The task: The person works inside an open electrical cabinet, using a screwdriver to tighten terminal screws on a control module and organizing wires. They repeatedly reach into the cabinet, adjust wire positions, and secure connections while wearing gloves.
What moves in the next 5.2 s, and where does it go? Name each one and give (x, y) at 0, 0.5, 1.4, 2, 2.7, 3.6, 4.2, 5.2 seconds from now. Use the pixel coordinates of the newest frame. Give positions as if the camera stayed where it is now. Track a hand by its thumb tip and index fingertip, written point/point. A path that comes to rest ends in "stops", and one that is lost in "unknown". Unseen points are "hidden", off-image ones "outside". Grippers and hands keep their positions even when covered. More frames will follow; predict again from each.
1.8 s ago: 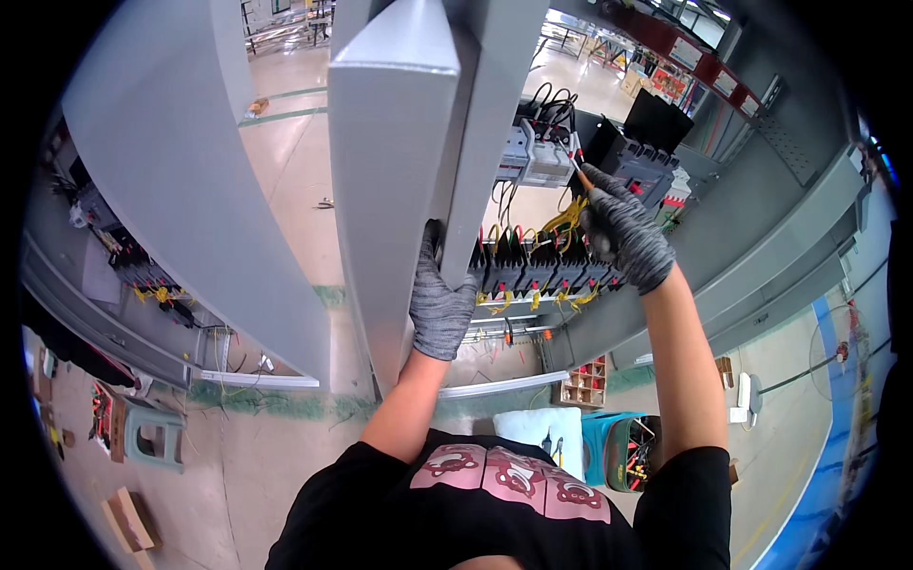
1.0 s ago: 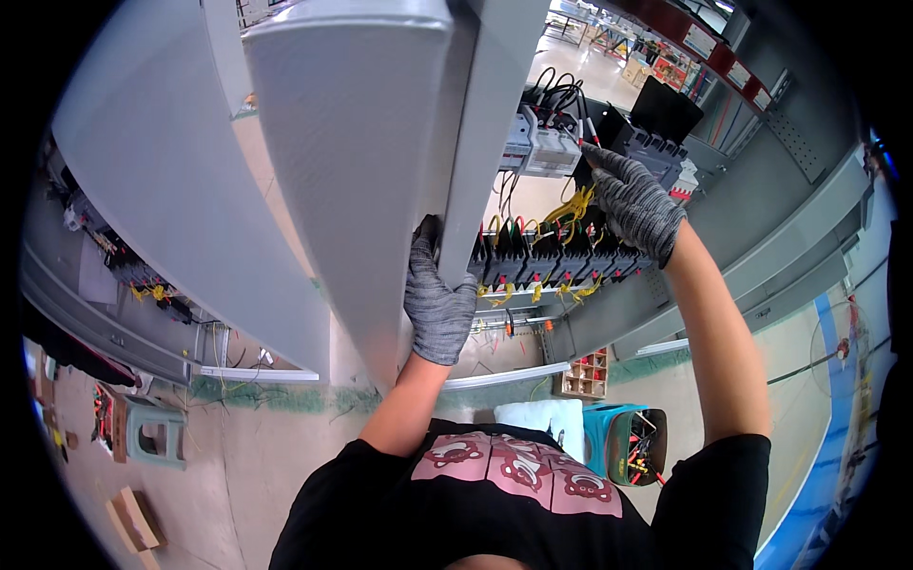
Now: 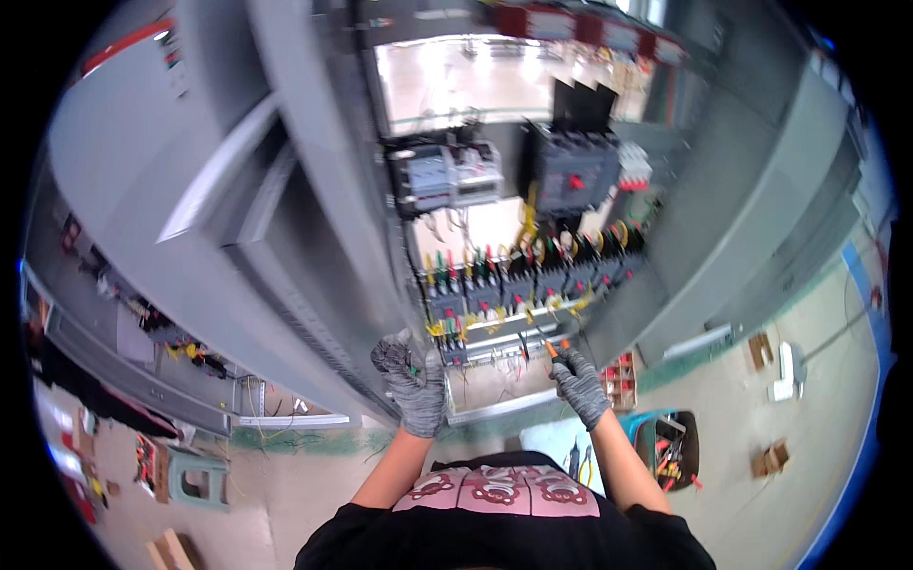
green-handled screwdriver: (414, 373) (473, 401) (542, 428) (577, 334) (577, 268) (488, 192) (498, 189) (501, 189)
small orange screwdriver: (551, 351) (579, 465) (581, 452) hidden hidden hidden hidden hidden
black wire with white sleeve: (448, 151) (448, 151) (448, 151) (448, 151) (448, 151) (461, 142) stops
left hand: (434, 354)/(409, 335) (506, 401)/(507, 400) (545, 404)/(541, 413) (569, 311)/(587, 312) (456, 163)/(440, 158) (464, 164)/(460, 165) (457, 161)/(460, 154) (468, 168)/(465, 159)
right hand: (553, 369)/(554, 353) (569, 479)/(575, 474) (576, 456)/(576, 453) (587, 349)/(587, 339) (586, 277)/(588, 264) (472, 190)/(467, 199) (476, 185)/(480, 194) (478, 185)/(477, 193)

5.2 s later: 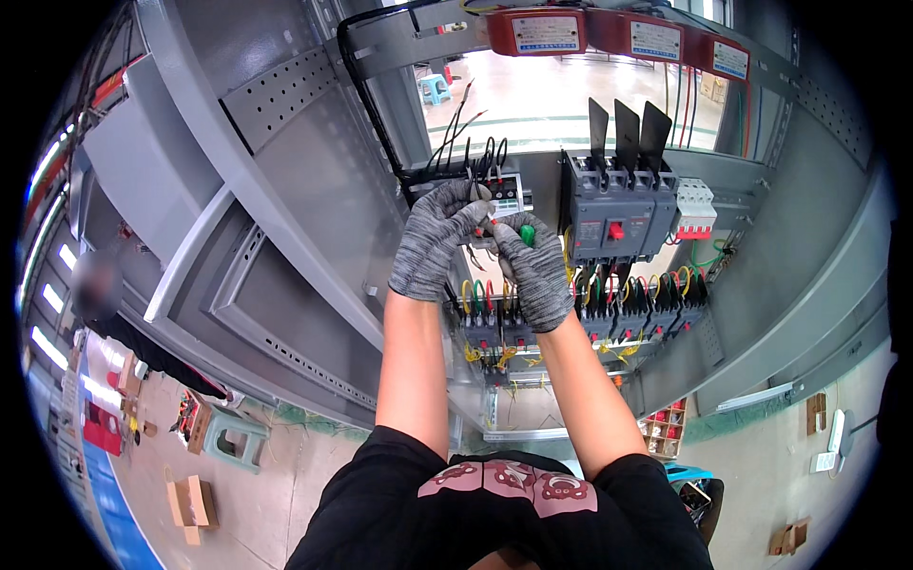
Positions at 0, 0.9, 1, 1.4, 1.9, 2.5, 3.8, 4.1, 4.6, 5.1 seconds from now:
green-handled screwdriver: (526, 232) (542, 326) (551, 342) (559, 344) (573, 338) (603, 329) (514, 242) (514, 249) (514, 263) (494, 234)
black wire with white sleeve: (471, 172) (470, 162) (473, 161) (470, 161) (468, 161) (469, 162) (477, 156) (477, 154) (483, 144) (482, 144)
left hand: (486, 208)/(487, 195) (478, 192)/(472, 184) (481, 193)/(475, 186) (479, 196)/(474, 190) (478, 194)/(474, 186) (469, 194)/(464, 185) (483, 193)/(471, 171) (481, 189)/(475, 175) (489, 178)/(480, 161) (494, 179)/(481, 165)
right hand: (500, 227)/(498, 235) (532, 331)/(533, 317) (538, 346)/(537, 336) (545, 349)/(546, 339) (557, 339)/(558, 330) (588, 329)/(587, 325) (515, 269)/(523, 244) (517, 267)/(525, 249) (502, 255)/(526, 245) (490, 256)/(501, 231)

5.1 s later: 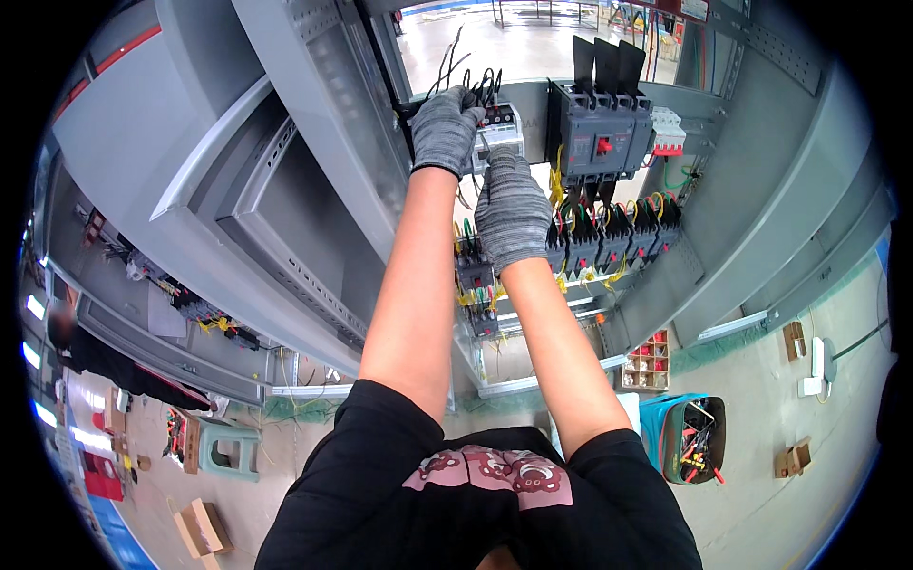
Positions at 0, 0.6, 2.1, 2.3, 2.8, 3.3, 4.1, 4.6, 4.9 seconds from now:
green-handled screwdriver: (492, 155) (505, 170) (511, 179) (510, 177) (509, 175) stops
left hand: (482, 111)/(467, 101) (477, 116)/(464, 111) (471, 123)/(464, 119) (468, 125)/(463, 121) (463, 125)/(461, 119) (461, 126)/(461, 121) (468, 125)/(459, 120) (469, 123)/(451, 110) (469, 121)/(458, 108)
right hand: (491, 175)/(499, 152) (505, 179)/(507, 175) (509, 187)/(512, 178) (508, 186)/(512, 179) (507, 189)/(512, 180) (508, 191)/(514, 179) (507, 188)/(511, 178) (509, 192)/(512, 169) (514, 189)/(513, 165)

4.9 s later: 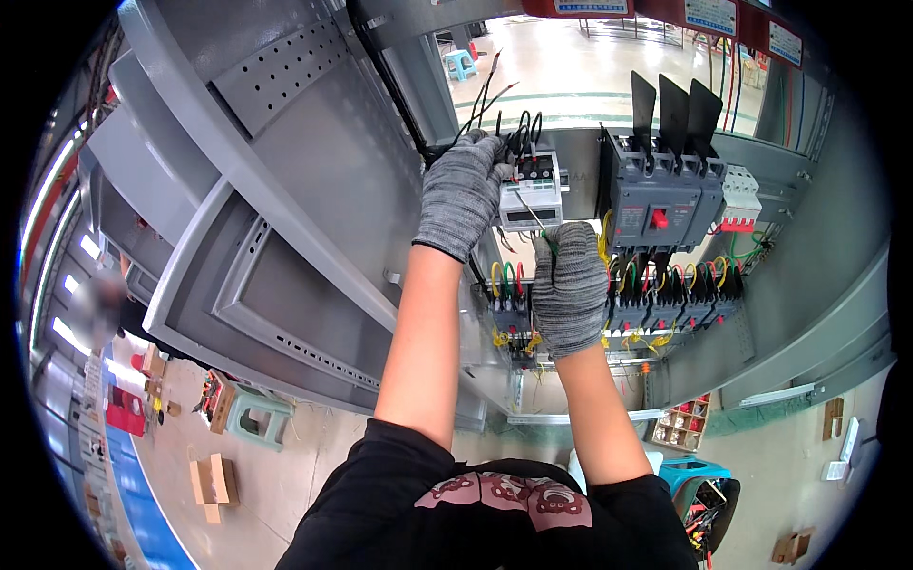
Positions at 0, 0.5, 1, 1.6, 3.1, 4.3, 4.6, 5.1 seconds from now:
green-handled screwdriver: (546, 235) (542, 236) (535, 222) (529, 222) (530, 212) (544, 234) (541, 236) (566, 238)
left hand: (507, 170)/(497, 152) (508, 172)/(495, 155) (525, 170)/(508, 151) (519, 163)/(502, 142) (529, 159)/(517, 141) (524, 218)/(536, 224) (537, 202)/(559, 203) (552, 207)/(567, 205)
right hand: (547, 259)/(550, 232) (536, 252)/(551, 230) (536, 255)/(549, 221) (536, 248)/(532, 218) (527, 225)/(535, 202) (547, 209)/(538, 213) (544, 212)/(538, 215) (545, 237)/(558, 212)

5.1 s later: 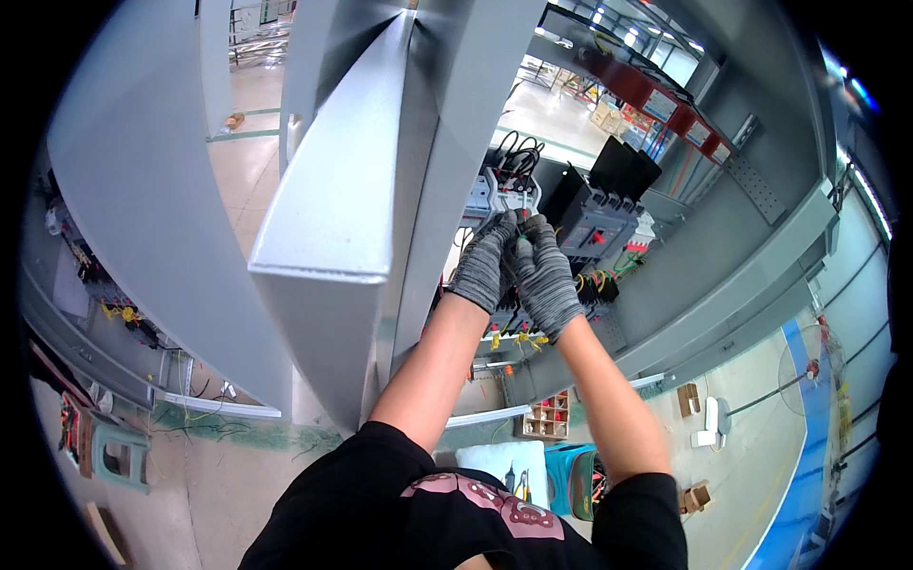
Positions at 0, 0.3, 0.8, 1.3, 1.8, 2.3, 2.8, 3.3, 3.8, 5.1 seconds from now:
green-handled screwdriver: (524, 239) (517, 235) (522, 239) (516, 235) (525, 236) (513, 229) (512, 223) (513, 231) (528, 232) (512, 217)
right hand: (509, 237)/(514, 218) (510, 234)/(515, 222) (529, 224)/(518, 236) (520, 230)/(515, 237) (507, 227)/(517, 219) (512, 239)/(524, 217) (516, 243)/(532, 207) (517, 226)/(515, 213) (526, 223)/(524, 216) (515, 244)/(525, 227)

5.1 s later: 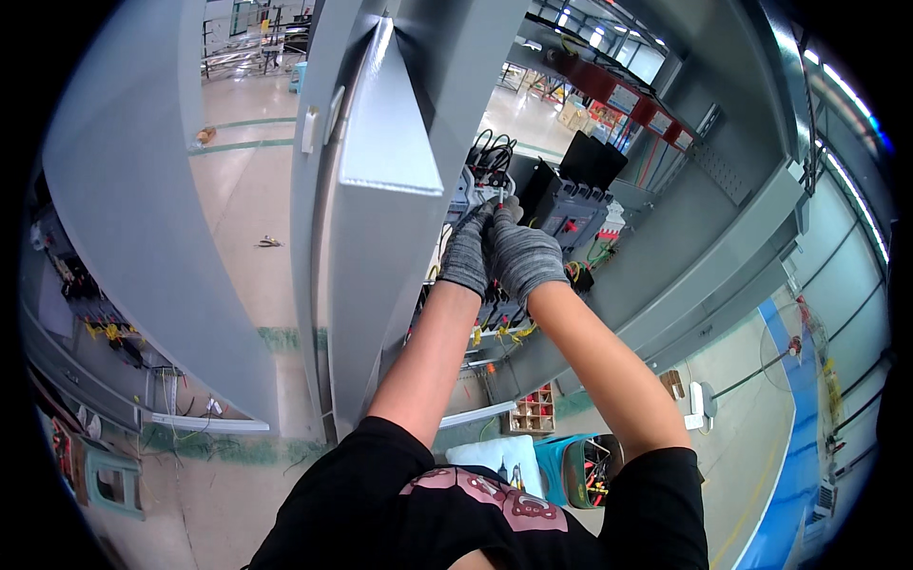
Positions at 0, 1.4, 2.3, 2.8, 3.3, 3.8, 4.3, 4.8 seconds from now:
green-handled screwdriver: (498, 214) (489, 212) (503, 305) (500, 320) (495, 326) (493, 315) (502, 312) (504, 313)
black wire with white sleeve: (482, 144) (482, 144) (500, 151) (481, 144) stops
left hand: (492, 205)/(504, 200) (484, 192)/(489, 207) (486, 185)/(480, 181) (458, 166)/(455, 160) (460, 183)/(454, 178) (461, 180)/(455, 175) (467, 178)/(453, 165) (468, 179)/(456, 166)
right hand: (502, 238)/(510, 222) (488, 205)/(477, 211) (505, 310)/(499, 297) (502, 325)/(496, 313) (496, 330)/(490, 323) (494, 320)/(489, 311) (503, 318)/(496, 308) (504, 318)/(497, 307)

